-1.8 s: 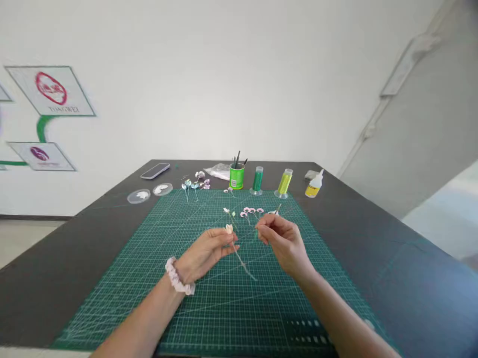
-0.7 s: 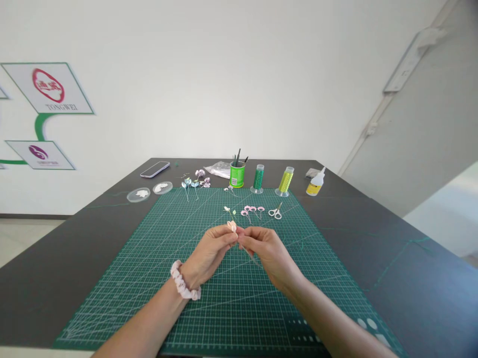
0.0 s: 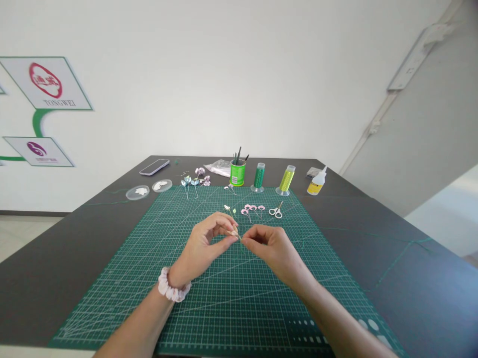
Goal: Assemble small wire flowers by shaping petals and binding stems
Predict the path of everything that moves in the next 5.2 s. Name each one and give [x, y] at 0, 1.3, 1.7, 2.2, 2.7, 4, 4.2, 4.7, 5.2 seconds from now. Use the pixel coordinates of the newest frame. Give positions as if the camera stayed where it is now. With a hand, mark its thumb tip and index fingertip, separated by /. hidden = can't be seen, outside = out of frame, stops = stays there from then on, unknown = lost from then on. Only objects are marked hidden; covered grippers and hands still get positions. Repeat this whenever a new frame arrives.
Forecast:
pale pink wire flower with thread-bound stem: [235, 233] [235, 233] [234, 234] [233, 231] [232, 230] [233, 243] [233, 244] [232, 245] [236, 230]
left hand: [238, 236]/[234, 236] [234, 241]/[233, 231] [234, 238]/[233, 240] [232, 236]/[232, 238] [230, 236]/[234, 238] [236, 237]/[233, 246] [235, 236]/[232, 247] [238, 236]/[233, 247] [242, 239]/[239, 237]
right hand: [241, 240]/[246, 249] [240, 241]/[247, 251] [242, 242]/[246, 253] [245, 238]/[247, 255] [243, 237]/[242, 253] [239, 250]/[242, 260] [240, 251]/[242, 259] [238, 251]/[241, 262] [243, 239]/[245, 250]

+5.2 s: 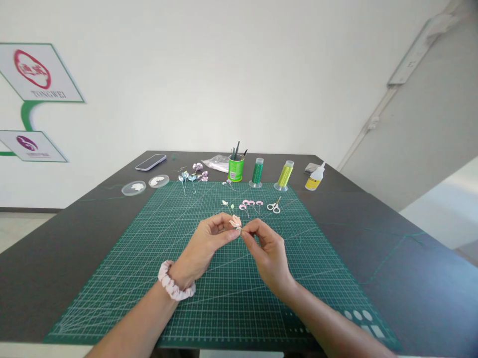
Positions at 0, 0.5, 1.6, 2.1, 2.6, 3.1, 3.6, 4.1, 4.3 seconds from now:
pale pink wire flower with thread-bound stem: [236, 223] [233, 225] [244, 234] [243, 233] [236, 229] stops
left hand: [242, 232]/[239, 229] [238, 230]/[233, 235] [244, 237]/[246, 240] [243, 235]/[244, 239] [241, 235]/[235, 237] stops
right hand: [243, 231]/[245, 243] [248, 229]/[243, 235] [249, 228]/[256, 243] [254, 225]/[257, 241] [266, 220]/[255, 224] [265, 217]/[257, 220] [251, 240]/[239, 227] [237, 237]/[237, 237] [239, 235]/[239, 243]

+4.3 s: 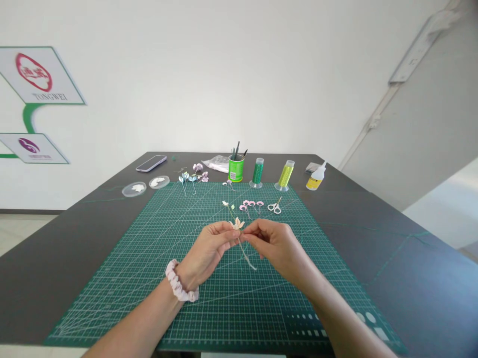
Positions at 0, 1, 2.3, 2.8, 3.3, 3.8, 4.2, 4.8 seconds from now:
pale pink wire flower with thread-bound stem: [238, 226] [236, 226] [233, 250] [232, 269] [237, 248] [241, 230] [242, 224] [238, 236]
left hand: [242, 232]/[236, 238] [239, 231]/[234, 237] [243, 244]/[236, 251] [246, 259]/[237, 264] [240, 250]/[238, 257] [240, 240]/[244, 243] [237, 234]/[241, 238] [244, 234]/[238, 245]
right hand: [241, 235]/[241, 242] [237, 236]/[239, 243] [242, 256]/[248, 266] [245, 265]/[262, 276] [248, 254]/[256, 263] [251, 240]/[253, 247] [245, 232]/[250, 242] [242, 242]/[250, 253]

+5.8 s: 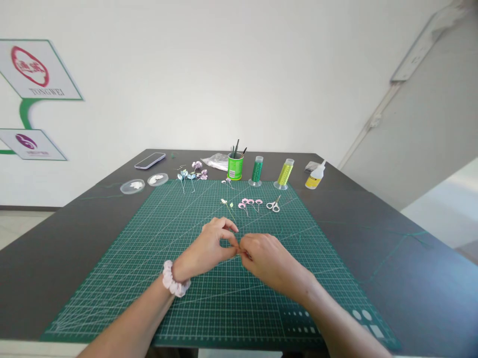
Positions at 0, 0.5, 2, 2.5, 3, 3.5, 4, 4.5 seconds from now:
pale pink wire flower with thread-bound stem: [233, 245] [238, 226] [238, 224] [235, 220] [244, 226] [251, 249] [246, 233] [242, 227]
left hand: [238, 251]/[237, 257] [234, 234]/[240, 236] [241, 230]/[241, 236] [237, 226]/[236, 233] [240, 229]/[241, 232] [244, 245]/[243, 241] [238, 233]/[243, 229] [238, 227]/[232, 225]
right hand: [245, 250]/[245, 262] [245, 237]/[247, 246] [237, 233]/[250, 246] [235, 226]/[242, 239] [252, 221]/[256, 232] [245, 227]/[254, 236] [249, 227]/[257, 239] [246, 242]/[255, 250]

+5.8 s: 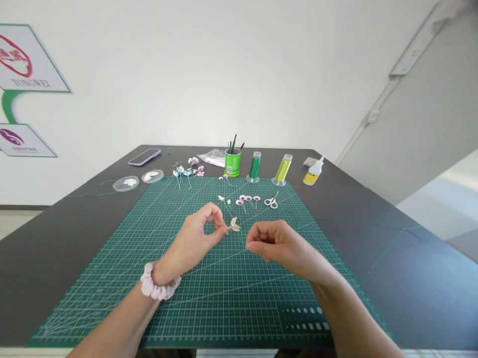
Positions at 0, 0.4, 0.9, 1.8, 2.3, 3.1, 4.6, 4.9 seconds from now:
pale pink wire flower with thread-bound stem: [234, 226] [238, 257] [234, 272] [235, 250] [241, 234] [243, 248] [232, 213] [232, 213]
left hand: [225, 226]/[221, 228] [232, 255]/[231, 248] [229, 269]/[237, 247] [230, 252]/[224, 237] [238, 236]/[231, 225] [237, 248]/[239, 236] [227, 216]/[208, 217] [227, 216]/[207, 216]
right hand: [244, 246]/[252, 253] [245, 229]/[248, 238] [244, 233]/[251, 238] [242, 285]/[216, 257] [240, 242]/[238, 256] [240, 225]/[251, 234] [242, 236]/[248, 257] [239, 235]/[248, 253]

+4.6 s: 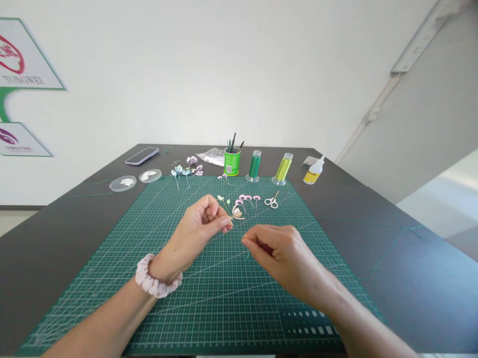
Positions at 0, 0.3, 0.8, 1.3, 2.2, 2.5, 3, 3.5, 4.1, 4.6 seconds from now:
pale pink wire flower with thread-bound stem: [237, 214] [237, 214] [244, 223] [251, 261] [243, 243] [240, 232] [237, 220] [235, 215] [234, 214] [237, 217]
left hand: [231, 217]/[211, 218] [232, 217]/[210, 217] [239, 227]/[216, 225] [246, 261]/[226, 243] [234, 242]/[225, 243] [233, 233]/[218, 232] [234, 223]/[210, 221] [230, 219]/[208, 219] [230, 218]/[207, 218] [232, 221]/[210, 221]
right hand: [248, 239]/[255, 261] [244, 237]/[254, 257] [236, 231]/[255, 244] [240, 230]/[249, 241] [248, 239]/[252, 256] [249, 243]/[255, 266] [249, 249]/[260, 272] [247, 246]/[260, 270] [251, 244]/[260, 265] [242, 243]/[253, 261]

